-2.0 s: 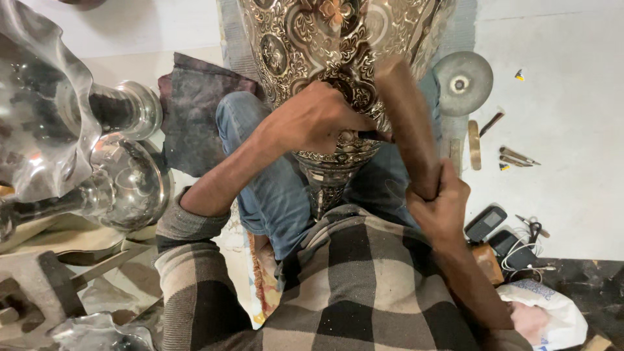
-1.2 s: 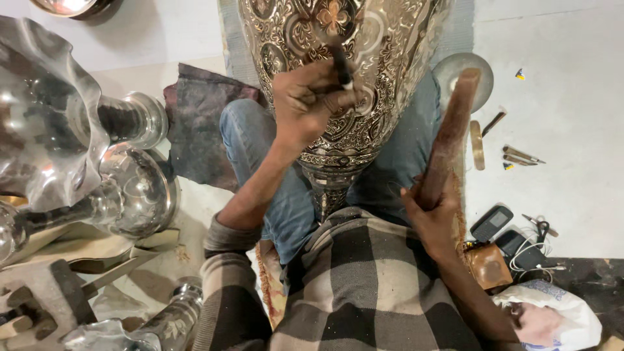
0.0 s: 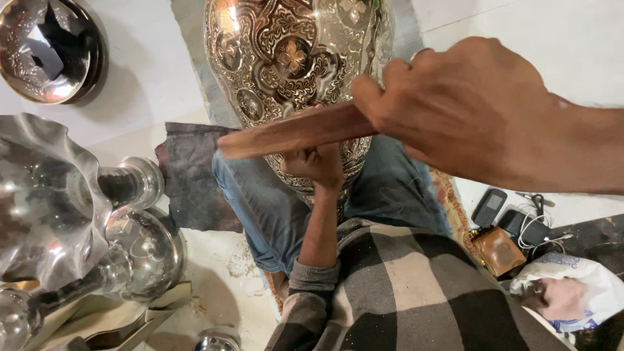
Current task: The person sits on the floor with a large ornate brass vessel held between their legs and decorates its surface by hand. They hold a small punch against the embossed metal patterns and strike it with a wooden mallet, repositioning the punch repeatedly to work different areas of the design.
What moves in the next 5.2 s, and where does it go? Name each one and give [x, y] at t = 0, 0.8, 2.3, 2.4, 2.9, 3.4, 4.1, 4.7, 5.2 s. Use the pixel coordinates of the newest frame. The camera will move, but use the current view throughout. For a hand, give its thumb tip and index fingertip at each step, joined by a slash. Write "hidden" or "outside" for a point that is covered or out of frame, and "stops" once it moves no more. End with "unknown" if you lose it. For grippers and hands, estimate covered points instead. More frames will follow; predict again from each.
wooden mallet stick: [307, 130] [281, 140] [294, 113] [263, 112] [296, 94] [314, 75] [335, 31] [391, 49] [393, 57]
small dark-handled punch: [306, 154] hidden [309, 135] [306, 136] [309, 128] [313, 115] [328, 97] [342, 97] [348, 100]
left hand: [322, 118]/[304, 112] [326, 111]/[307, 104] [311, 118]/[315, 128] [307, 122]/[309, 118] [310, 116]/[316, 101] [313, 112]/[322, 96] [313, 112]/[335, 91] [322, 114]/[339, 93] [326, 119]/[345, 100]
right hand: [412, 130]/[393, 90] [350, 107]/[361, 91] [387, 108]/[372, 69] [389, 107]/[376, 70] [403, 111]/[390, 67] [404, 104]/[398, 61] [422, 114]/[427, 80] [415, 119]/[421, 91] [421, 130]/[428, 106]

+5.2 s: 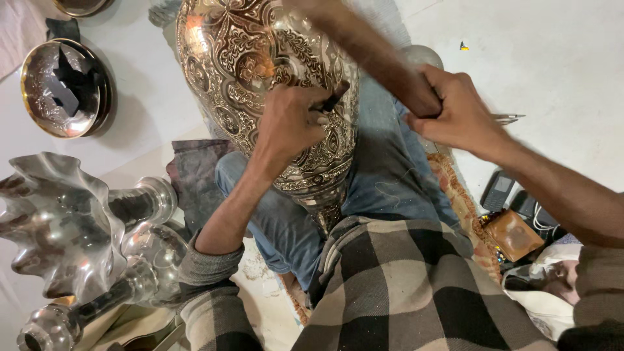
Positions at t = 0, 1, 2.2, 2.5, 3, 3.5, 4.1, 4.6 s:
wooden mallet stick: [371, 51] [458, 60] [499, 115] [454, 116] [407, 106] [463, 127] [405, 126] [402, 124]
small dark-handled punch: [332, 99] [355, 106] [365, 122] [367, 128] [365, 130] [361, 139] [362, 76] [335, 52]
left hand: [313, 121]/[329, 99] [326, 123]/[342, 111] [336, 125]/[354, 118] [337, 130]/[357, 121] [334, 129]/[356, 122] [333, 137]/[351, 128] [329, 89]/[352, 77] [316, 79]/[335, 40]
right hand: [409, 120]/[413, 95] [405, 146]/[420, 130] [399, 161]/[415, 157] [390, 164]/[405, 154] [385, 165]/[395, 157] [382, 155]/[392, 155] [376, 178]/[388, 169] [379, 178]/[388, 166]

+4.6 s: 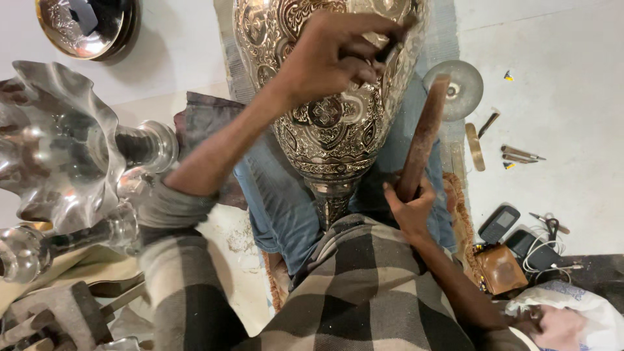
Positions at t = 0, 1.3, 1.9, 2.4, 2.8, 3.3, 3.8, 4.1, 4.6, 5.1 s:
wooden mallet stick: [424, 137] [287, 81] [272, 78] [297, 69] [289, 66] [279, 64] [260, 33] [304, 59] [378, 0] [419, 82]
small dark-handled punch: [393, 44] [313, 109] [315, 108] [316, 103] [318, 102] [322, 100] [324, 94] [328, 99] [288, 53] [347, 31]
left hand: [363, 66]/[397, 31] [319, 95]/[298, 78] [319, 90]/[310, 76] [321, 88]/[312, 70] [324, 88]/[318, 70] [324, 87]/[323, 68] [326, 83]/[327, 64] [330, 89]/[330, 67] [321, 71]/[308, 44] [330, 53]/[344, 11]
right hand: [386, 183]/[398, 174] [405, 78]/[376, 32] [387, 81]/[372, 44] [392, 85]/[374, 34] [384, 79]/[362, 33] [383, 79]/[366, 30] [395, 82]/[384, 34] [404, 83]/[388, 36] [412, 88]/[419, 50] [411, 153]/[427, 132]

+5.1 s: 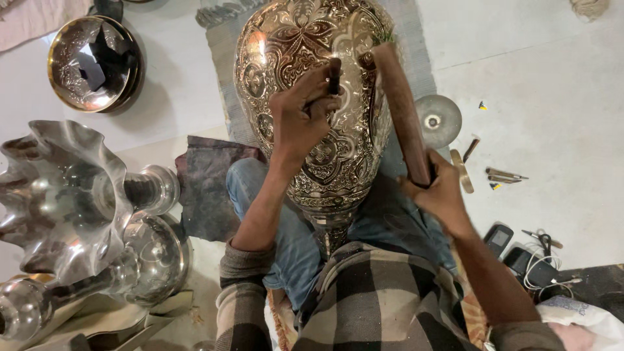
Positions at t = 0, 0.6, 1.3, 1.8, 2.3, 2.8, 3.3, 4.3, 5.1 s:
wooden mallet stick: [403, 115] [391, 28] [382, 45] [440, 42] [433, 52] [397, 70] [434, 74] [385, 71] [420, 151]
small dark-handled punch: [334, 78] [346, 72] [359, 77] [373, 80] [373, 89] [370, 96] [373, 103] [341, 97] [326, 49]
left hand: [321, 96]/[331, 62] [330, 91]/[343, 61] [340, 88]/[360, 67] [344, 98]/[371, 79] [343, 102]/[368, 87] [342, 106]/[368, 91] [345, 111]/[369, 102] [327, 106]/[339, 88] [338, 79]/[330, 42]
right hand: [403, 180]/[415, 160] [446, 93]/[460, 69] [437, 103]/[445, 81] [446, 117]/[459, 93] [433, 124]/[444, 101] [424, 140]/[433, 124] [422, 154]/[430, 132] [452, 125]/[464, 101] [400, 203]/[408, 197]

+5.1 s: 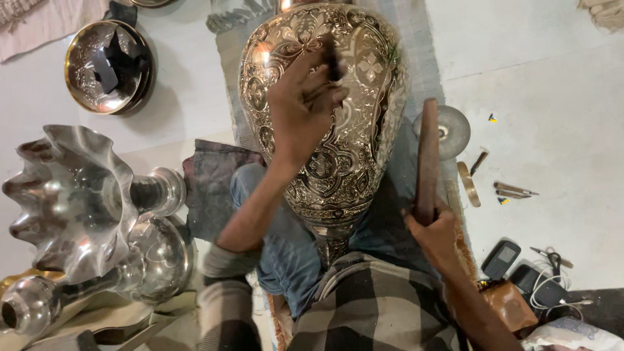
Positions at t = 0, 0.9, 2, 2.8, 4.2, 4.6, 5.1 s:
wooden mallet stick: [427, 161] [325, 59] [385, 13] [404, 36] [436, 59] [468, 75] [423, 90]
small dark-handled punch: [331, 60] [313, 100] [352, 58] [366, 67] [382, 92] [390, 103] [384, 112]
left hand: [343, 90]/[335, 54] [316, 91]/[314, 68] [327, 88]/[345, 55] [337, 89]/[361, 63] [353, 103]/[378, 87] [354, 106]/[384, 97] [354, 111]/[379, 104]
right hand: [405, 212]/[413, 207] [409, 99]/[409, 52] [422, 81]/[438, 49] [449, 113]/[455, 91] [434, 136]/[441, 113] [432, 144]/[448, 126] [413, 165]/[430, 158]

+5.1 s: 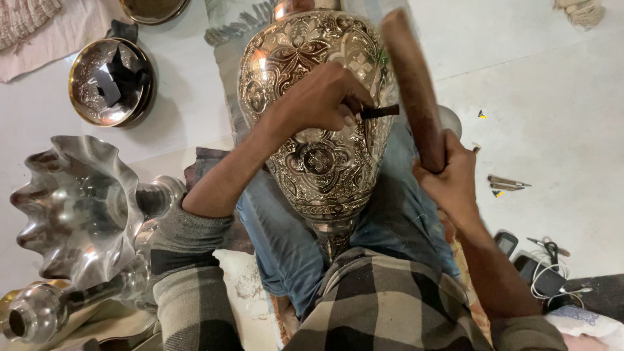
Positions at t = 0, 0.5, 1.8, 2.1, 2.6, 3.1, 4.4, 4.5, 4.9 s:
wooden mallet stick: [414, 90] [444, 113] [414, 151] [444, 163] [427, 136] [431, 116] [477, 127] [422, 133] [412, 154]
small dark-handled punch: [378, 112] [373, 123] [381, 129] [379, 127] [380, 119] [383, 101] [377, 102] [377, 109] [379, 114]
left hand: [350, 112]/[373, 104] [342, 116]/[368, 118] [350, 120]/[380, 122] [348, 115]/[378, 118] [349, 107]/[378, 113] [351, 96]/[378, 97] [347, 102]/[374, 100] [343, 104]/[375, 103] [356, 104]/[377, 108]
right hand: [409, 162]/[424, 155] [396, 170]/[408, 158] [384, 176]/[394, 174] [393, 165]/[402, 166] [388, 170]/[399, 166] [394, 172]/[404, 161] [407, 166]/[417, 164] [398, 179]/[409, 171] [392, 188]/[400, 181]

